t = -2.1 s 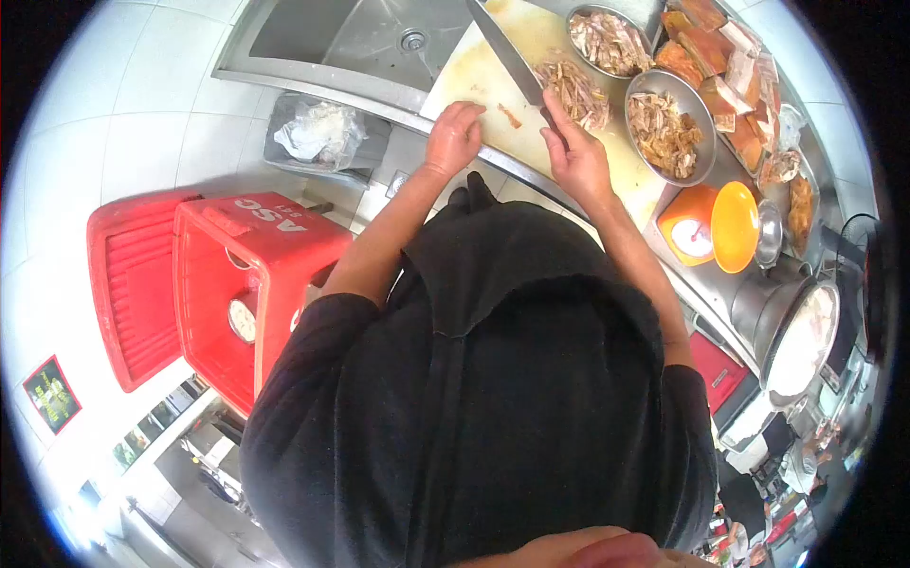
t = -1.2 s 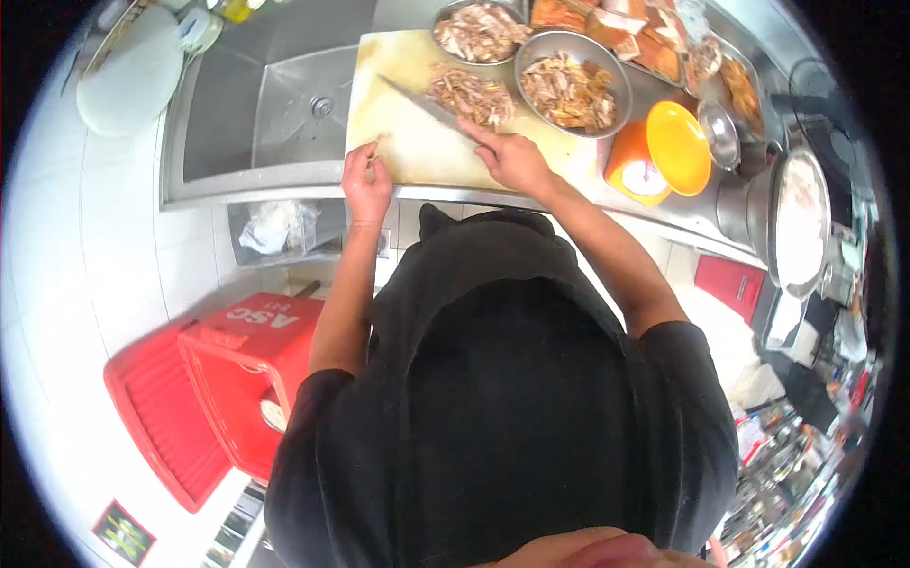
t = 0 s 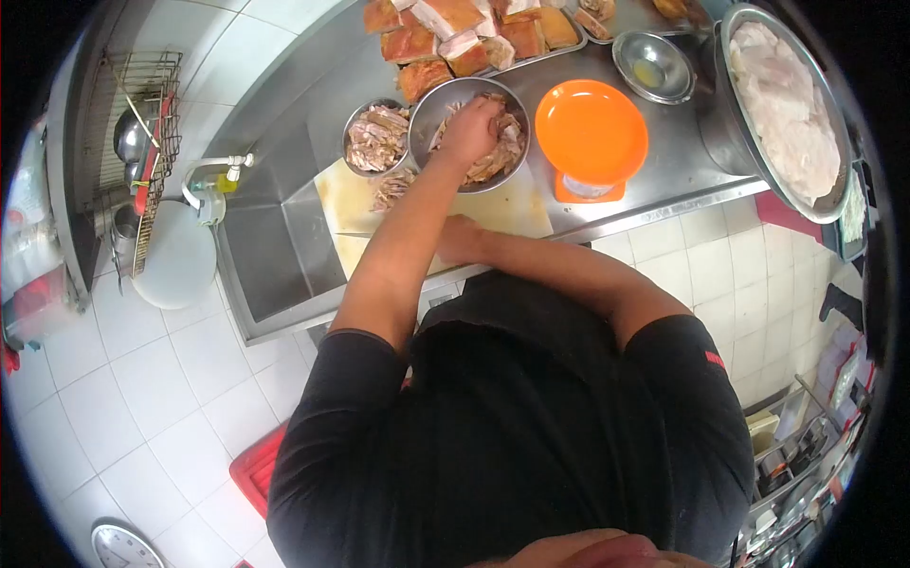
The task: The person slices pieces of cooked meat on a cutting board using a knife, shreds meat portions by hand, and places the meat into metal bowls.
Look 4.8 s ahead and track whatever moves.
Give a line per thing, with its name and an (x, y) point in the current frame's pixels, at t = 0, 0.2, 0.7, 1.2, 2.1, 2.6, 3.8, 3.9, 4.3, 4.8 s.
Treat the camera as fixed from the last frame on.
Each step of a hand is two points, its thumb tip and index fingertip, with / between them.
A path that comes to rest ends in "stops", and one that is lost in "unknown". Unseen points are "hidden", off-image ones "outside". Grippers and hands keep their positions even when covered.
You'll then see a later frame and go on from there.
large kitchen knife: (355, 234) (359, 234) (353, 236) (379, 231) (329, 251) (366, 247) (355, 250) (362, 241) (318, 266) (359, 259)
ragged piece of cooked meat: hidden (470, 109) (393, 174) (383, 246) (384, 250) stops
left hand: (492, 121)/(502, 105) (474, 117)/(477, 100) (385, 172)/(385, 161) (380, 255)/(379, 250) (384, 255)/(382, 254) (381, 262)/(384, 264) stops
right hand: (441, 246)/(433, 237) (442, 245)/(435, 238) (428, 245)/(399, 232) (421, 249)/(396, 226) (376, 271)/(344, 255) (409, 259)/(380, 242) (400, 257)/(369, 243) (410, 255)/(379, 239) (366, 282)/(333, 273) (403, 270)/(372, 255)

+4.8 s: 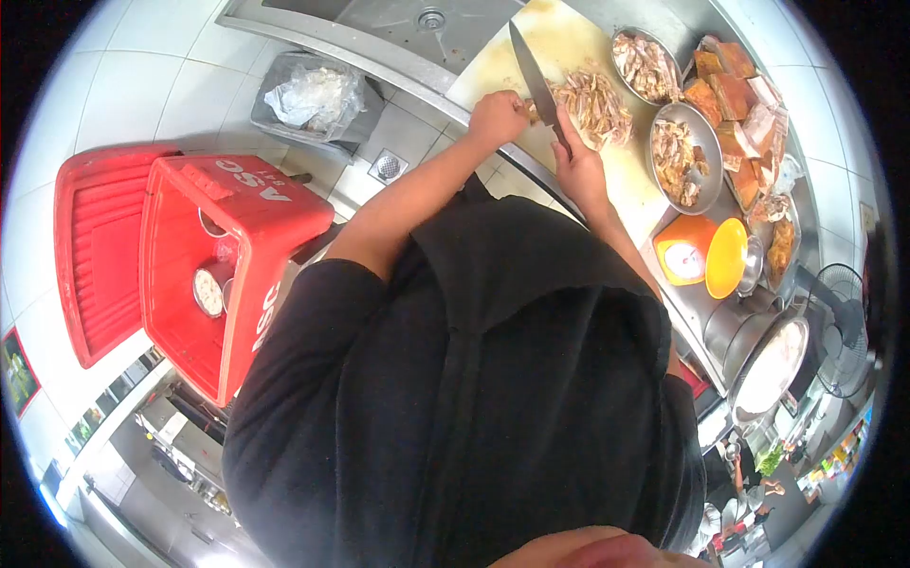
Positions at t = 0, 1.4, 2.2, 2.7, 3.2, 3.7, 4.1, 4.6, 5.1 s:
large kitchen knife: (539, 88) (554, 87) (539, 87) (578, 99) (568, 84) (566, 61) (554, 76) (586, 93) (571, 95)
left hand: (525, 107)/(519, 109) (526, 110)/(521, 111) (511, 112)/(506, 109) (516, 100)/(525, 85) (524, 114)/(539, 107) (511, 87)/(516, 73) (499, 89)/(501, 73) (535, 97)/(537, 72) (669, 162)/(684, 149)
right hand: (555, 145)/(561, 106) (566, 144)/(573, 107) (553, 141)/(560, 105) (585, 153)/(596, 121) (579, 141)/(590, 107) (578, 119)/(590, 83) (572, 139)/(578, 102) (587, 156)/(601, 122) (577, 166)/(578, 150)

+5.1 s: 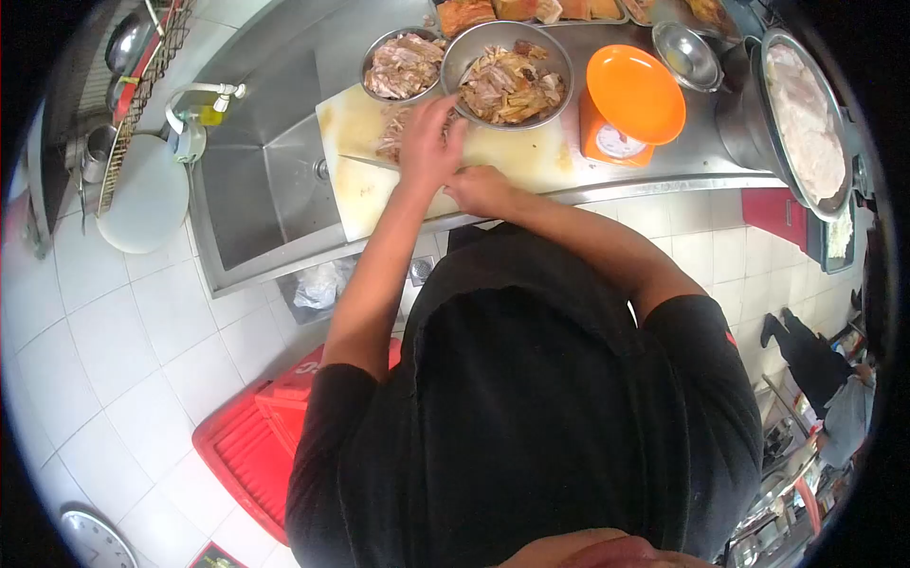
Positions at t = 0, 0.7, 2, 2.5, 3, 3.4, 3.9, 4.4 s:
large kitchen knife: (385, 165) (381, 162) (383, 177) (374, 188) (374, 189) (349, 189) (360, 205) (366, 197)
brown chunk of cooked meat: hidden (531, 95) (388, 200) (390, 200) (391, 200) (391, 195) (390, 202) (390, 204)
left hand: (463, 124)/(455, 101) (518, 100)/(524, 85) (380, 209)/(376, 201) (378, 204)/(375, 202) (378, 203)/(376, 201) (381, 206)/(379, 202) (381, 209)/(380, 207) (375, 212)/(374, 208)
right hand: (449, 195)/(439, 183) (463, 188)/(456, 184) (440, 196)/(411, 175) (429, 200)/(397, 186) (426, 202)/(394, 186) (412, 208)/(380, 189) (417, 212)/(383, 195) (429, 214)/(396, 195)

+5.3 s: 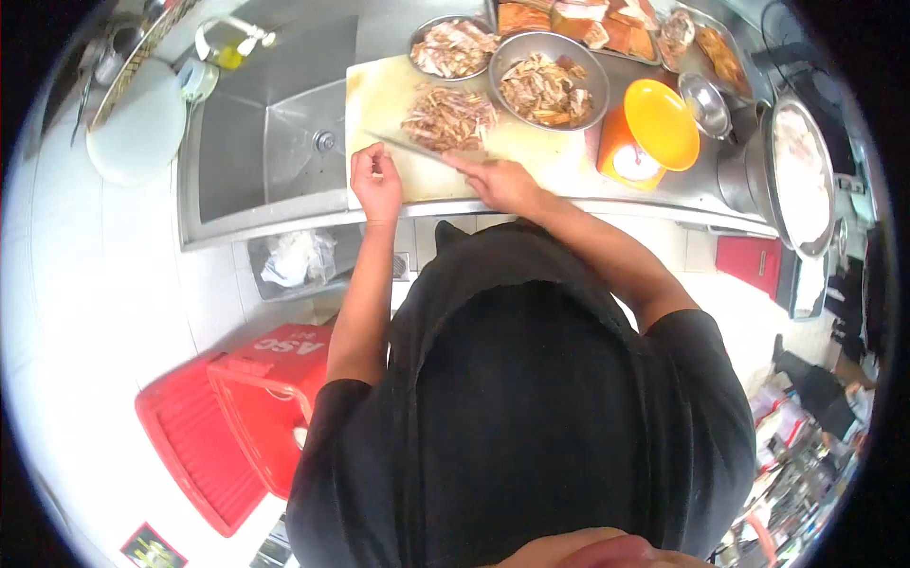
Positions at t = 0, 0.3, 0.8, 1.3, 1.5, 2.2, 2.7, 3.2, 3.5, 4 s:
large kitchen knife: (418, 149) (404, 131) (416, 135) (416, 137) (409, 139) (433, 142) (397, 135) (395, 153) (386, 161) (391, 160)
small piece of cooked meat: hidden hidden hidden (565, 96) (543, 81) (406, 124) (406, 172) stops
left hand: (383, 156)/(383, 148) (489, 102)/(490, 89) (587, 109)/(589, 90) (570, 97)/(573, 90) (547, 84)/(548, 77) (394, 120)/(392, 115) (410, 188)/(404, 171) (414, 183)/(409, 176) (412, 181)/(409, 175) (411, 188)/(408, 184)
right hand: (472, 180)/(447, 154) (476, 181)/(453, 157) (477, 179)/(467, 164) (472, 181)/(469, 170) (463, 181)/(465, 171) (469, 171)/(455, 138) (447, 173)/(426, 140) (445, 185)/(420, 155) (435, 185)/(408, 160) (440, 187)/(414, 160)

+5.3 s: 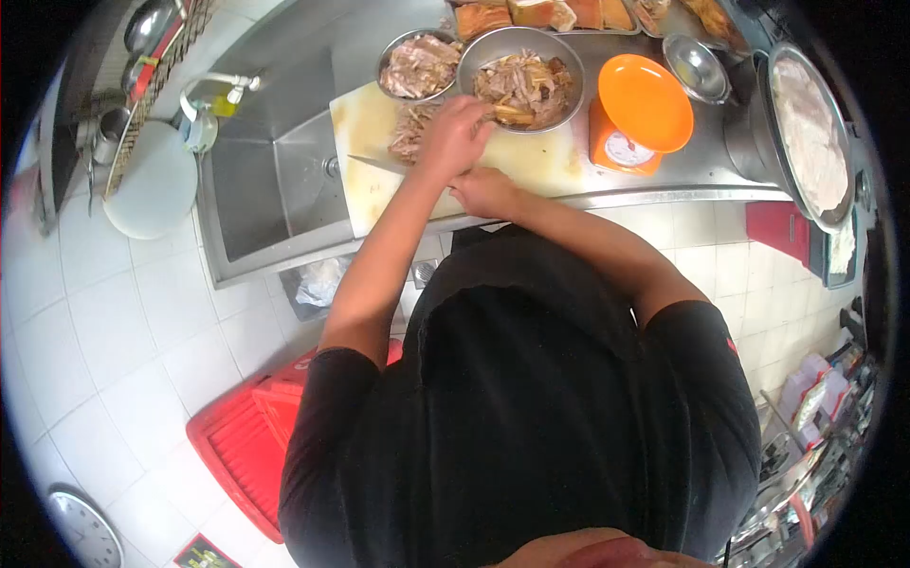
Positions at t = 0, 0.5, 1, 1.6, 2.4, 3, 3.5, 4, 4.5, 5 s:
large kitchen knife: (388, 166) (378, 156) (415, 170) (401, 172) (358, 181) (352, 176) (365, 186) (372, 192) (374, 204) (393, 159)
piece of meat with golden skin: hidden (535, 114) (450, 103) (392, 203) (388, 210) (390, 211) (391, 212) (389, 212) (389, 212) hidden
left hand: (488, 126)/(489, 112) (520, 114)/(525, 109) (434, 105)/(432, 85) (398, 214)/(391, 195) (395, 209)/(394, 202) (395, 209)/(395, 207) (398, 212)/(396, 213) (389, 221)/(387, 221) (372, 225)/(369, 224) (365, 236)/(361, 233)
right hand: (459, 195)/(438, 182) (455, 189)/(454, 183) (456, 189)/(424, 167) (452, 193)/(422, 168) (418, 202)/(385, 179) (410, 204)/(379, 178) (426, 211)/(394, 187) (431, 207)/(397, 189) (434, 218)/(398, 198) (451, 179)/(422, 154)

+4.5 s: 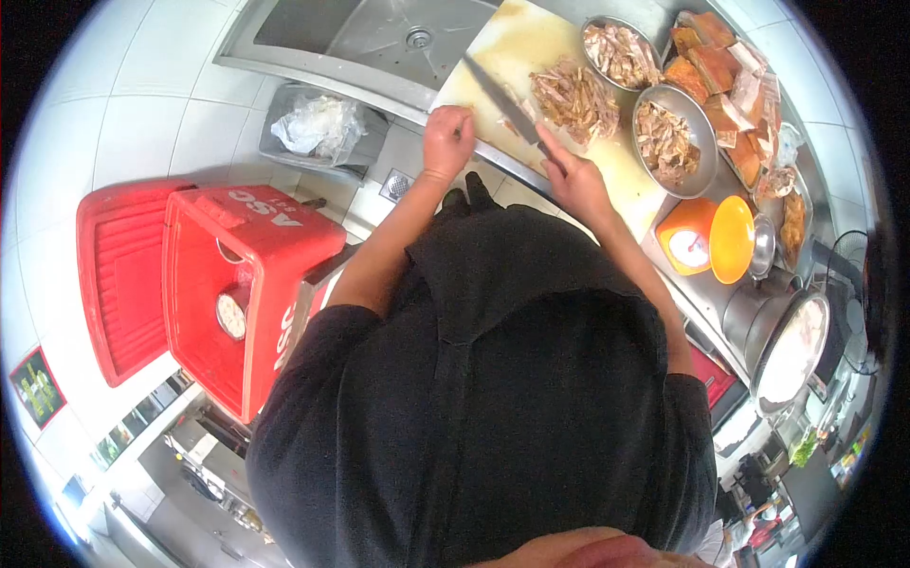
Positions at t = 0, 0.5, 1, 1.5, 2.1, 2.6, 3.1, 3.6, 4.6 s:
large kitchen knife: (508, 106) (561, 93) (575, 117) (572, 108) (572, 99) (585, 132) (576, 126) (565, 101) (564, 99)
small meat scrap: hidden hidden hidden hidden (688, 159) (620, 91) hidden hidden hidden
left hand: (470, 118)/(469, 114) (454, 120)/(454, 115) (484, 106)/(486, 101) (673, 159)/(686, 154) (673, 167)/(679, 169) (622, 94)/(631, 85) (380, 97)/(383, 83) (681, 157)/(690, 147) (673, 150)/(678, 138)
right hand: (544, 165)/(539, 124) (585, 153)/(589, 116) (594, 181)/(595, 146) (591, 188)/(587, 151) (592, 183)/(586, 160) (595, 180)/(591, 144) (590, 177)/(586, 141) (588, 178)/(584, 150) (586, 166)/(580, 153)

